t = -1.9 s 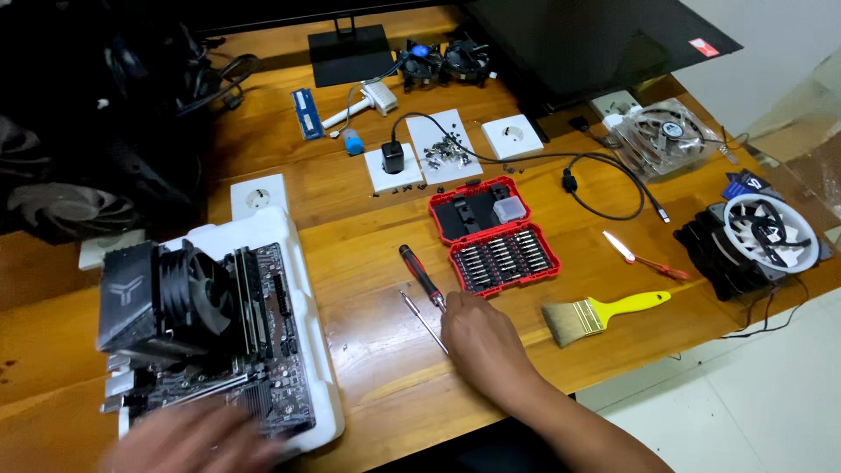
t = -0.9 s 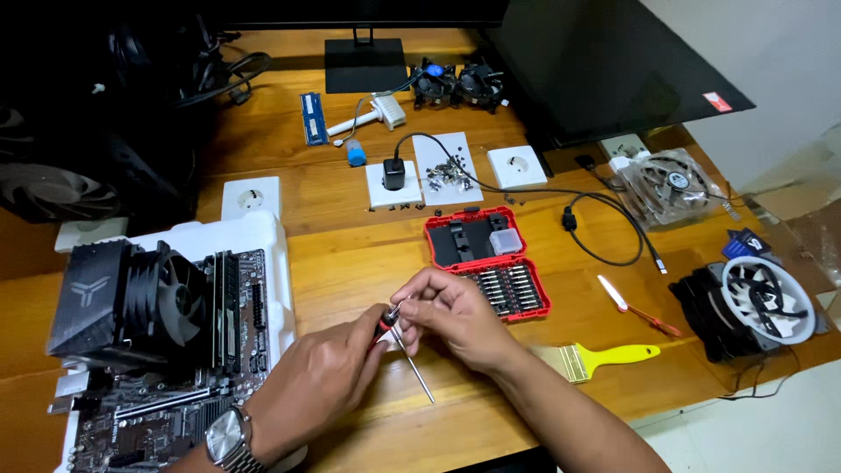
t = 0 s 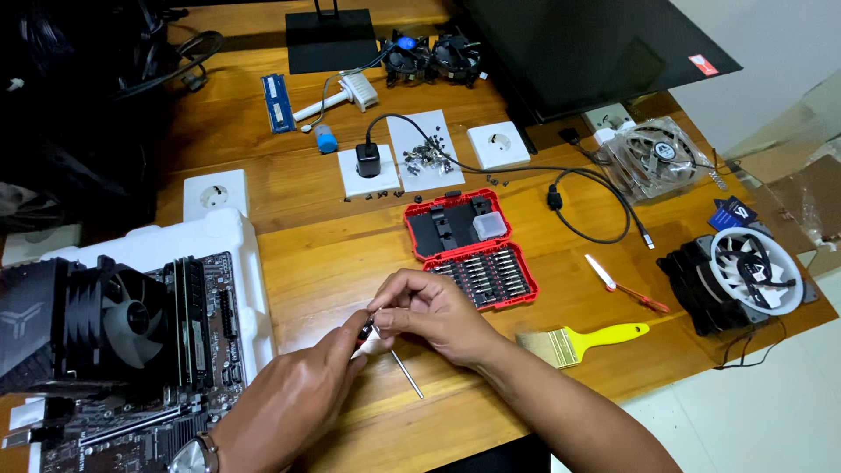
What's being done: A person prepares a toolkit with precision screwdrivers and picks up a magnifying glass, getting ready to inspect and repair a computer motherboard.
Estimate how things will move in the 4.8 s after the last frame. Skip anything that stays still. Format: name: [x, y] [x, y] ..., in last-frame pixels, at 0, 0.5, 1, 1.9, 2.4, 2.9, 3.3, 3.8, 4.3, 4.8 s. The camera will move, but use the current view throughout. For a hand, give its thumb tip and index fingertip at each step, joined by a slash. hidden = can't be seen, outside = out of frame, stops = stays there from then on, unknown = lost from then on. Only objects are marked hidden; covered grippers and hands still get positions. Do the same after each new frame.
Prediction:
red and black screwdriver handle: [364, 332] [367, 332] [365, 337] [358, 335] [402, 305] [445, 296] [472, 302] [485, 296] [491, 293] [496, 293]
left hand: [362, 367]/[369, 315] [350, 368]/[373, 314] [358, 367]/[373, 324] [354, 361]/[367, 337] [414, 317]/[419, 301] [451, 303]/[448, 300] [462, 308]/[463, 306] [473, 303]/[475, 300] [481, 300]/[477, 296] [487, 300]/[482, 296]
right hand: [378, 318]/[375, 309] [382, 315]/[389, 311] [394, 296]/[401, 296] [449, 243]/[447, 240] [461, 283]/[451, 267] [477, 288]/[476, 268] [506, 211]/[505, 210] [502, 214]/[503, 214] [499, 218]/[498, 218] [506, 212]/[509, 217]

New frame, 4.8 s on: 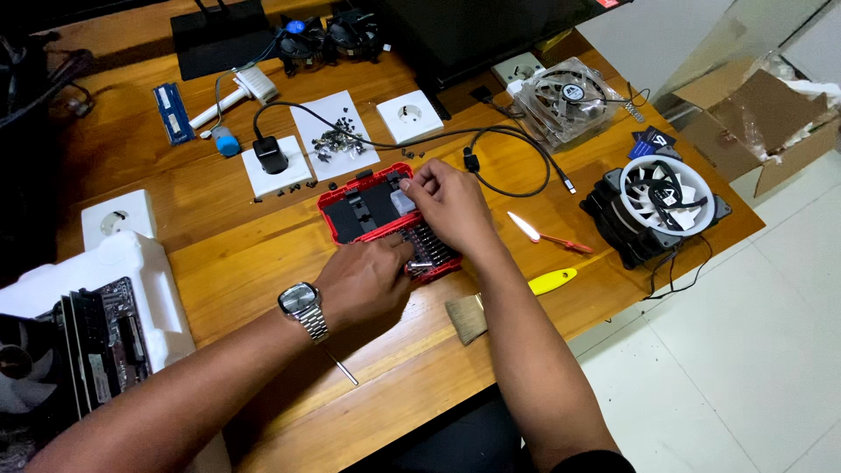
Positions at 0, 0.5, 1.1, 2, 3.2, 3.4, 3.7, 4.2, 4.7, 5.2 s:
red and black screwdriver handle: [411, 267] [412, 266] [417, 267] [360, 176] [427, 190] [427, 194] [428, 194] [434, 183] [416, 165] [387, 186]
left hand: [405, 276]/[402, 272] [409, 269]/[404, 273] [408, 272]/[403, 275] [387, 171]/[397, 167] [420, 270]/[405, 258] [419, 271]/[403, 258] [423, 267]/[405, 255] [395, 268]/[384, 264] [318, 287]/[310, 280] [344, 217]/[346, 205]
right hand: [409, 184]/[415, 187] [418, 189]/[434, 200] [411, 209]/[438, 220] [406, 164]/[378, 181] [412, 155]/[410, 178] [415, 156]/[413, 179] [415, 153]/[413, 177] [449, 137]/[441, 158] [445, 141]/[435, 156] [394, 170]/[394, 171]

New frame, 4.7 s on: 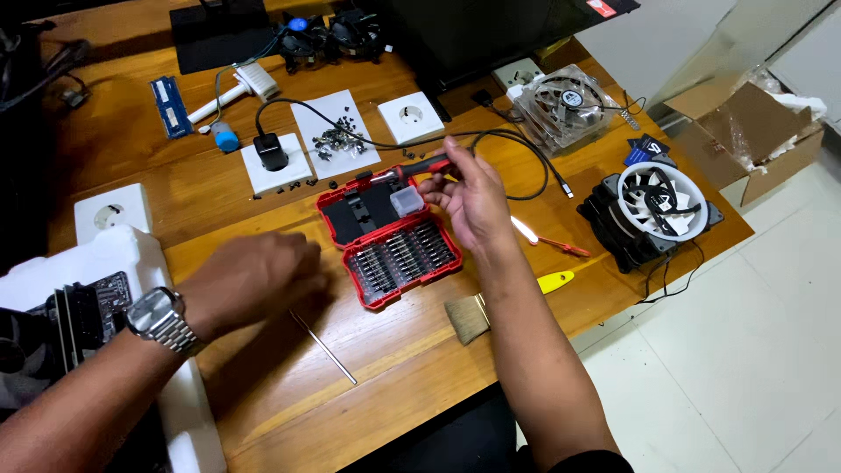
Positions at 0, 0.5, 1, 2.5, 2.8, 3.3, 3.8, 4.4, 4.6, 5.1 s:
red and black screwdriver handle: [420, 167] [387, 188] [370, 156] [384, 182] [378, 185] [364, 190] [361, 190] hidden hidden hidden
left hand: [320, 286]/[311, 279] [347, 217]/[349, 205] [358, 164]/[355, 151] [358, 198]/[368, 192] [353, 206]/[371, 190] [349, 209]/[340, 197] [347, 204]/[343, 197] [382, 184]/[376, 177] [389, 181]/[380, 169] [379, 194]/[387, 167]
right hand: [450, 143]/[439, 158] [398, 171]/[397, 173] [404, 170]/[403, 161] [414, 189]/[398, 183] [409, 200]/[392, 185] [403, 203]/[389, 181] [389, 207]/[390, 181] [386, 209]/[390, 184] stops

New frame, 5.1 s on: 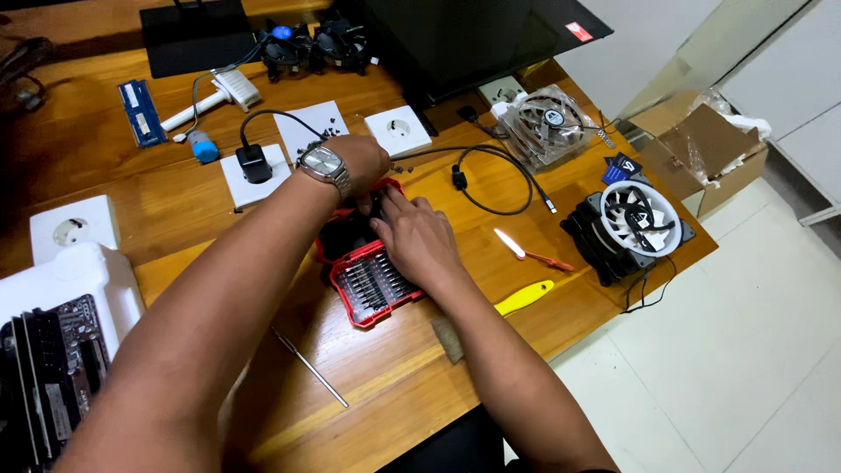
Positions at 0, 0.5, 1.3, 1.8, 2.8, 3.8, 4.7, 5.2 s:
thin metal extension rod: [310, 367] [310, 367] hidden hidden [388, 128] [354, 54] [422, 127] [435, 129]
left hand: [364, 207]/[372, 179] [369, 205]/[357, 192] [331, 376]/[312, 383] [328, 387]/[316, 385] [388, 112]/[384, 103] [362, 38]/[371, 48] [428, 148]/[418, 153] [446, 139]/[440, 145]
right hand: [374, 222]/[378, 201] [377, 223]/[379, 199] [424, 178]/[421, 187] [411, 186]/[410, 189] [397, 183]/[386, 187] [400, 183]/[385, 175] [417, 176]/[409, 186] [408, 184]/[406, 181]

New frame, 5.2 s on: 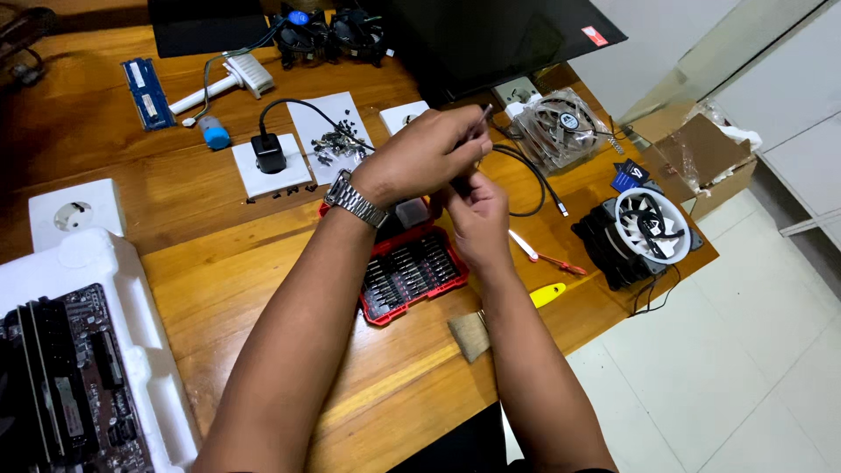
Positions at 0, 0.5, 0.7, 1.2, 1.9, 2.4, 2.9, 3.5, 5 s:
thin metal extension rod: [474, 130] [461, 150] [463, 147] [460, 162] [455, 165] [452, 164] [453, 164] [457, 164] [447, 174]
left hand: [483, 141]/[476, 146] [486, 94]/[485, 108] [473, 154]/[472, 150] [385, 283]/[380, 284] [381, 299]/[377, 303] [380, 301]/[376, 309] [377, 305]/[386, 297] [386, 302]/[394, 300] [395, 312]/[409, 298]

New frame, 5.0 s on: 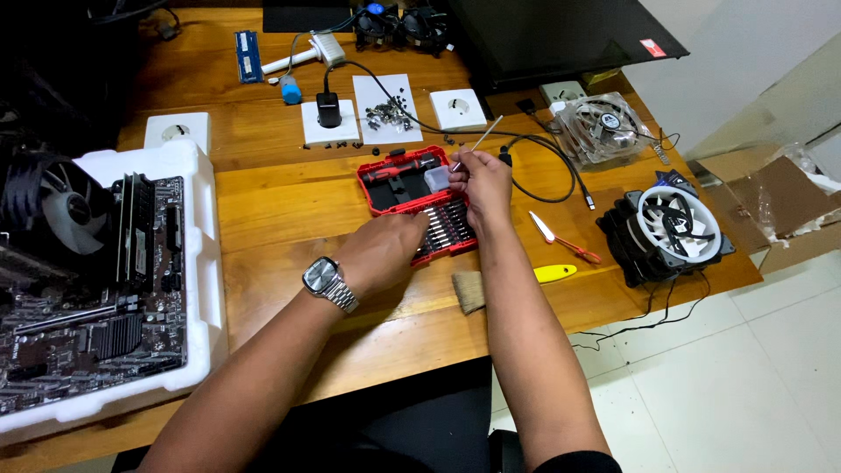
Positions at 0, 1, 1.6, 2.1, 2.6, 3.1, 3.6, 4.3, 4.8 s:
thin metal extension rod: [476, 145] [453, 129] [422, 127] [408, 167] [405, 182] [406, 183] [405, 188] [401, 197] [401, 197]
red screwdriver bit case: [418, 205] [399, 214] [391, 212] stops
left hand: [403, 248]/[418, 240] [358, 264]/[361, 272] [356, 277]/[350, 275] [368, 279]/[357, 265] [363, 278]/[355, 272] [352, 269]/[354, 272] [358, 268]/[354, 271] [364, 249]/[365, 256] [363, 251]/[363, 253]
right hand: [462, 150]/[453, 156] [437, 142]/[427, 143] [401, 151]/[398, 154] [393, 185]/[400, 196] [393, 203]/[394, 213] [395, 210]/[393, 222] [396, 214]/[398, 227] [394, 221]/[393, 229] [393, 222]/[393, 229]

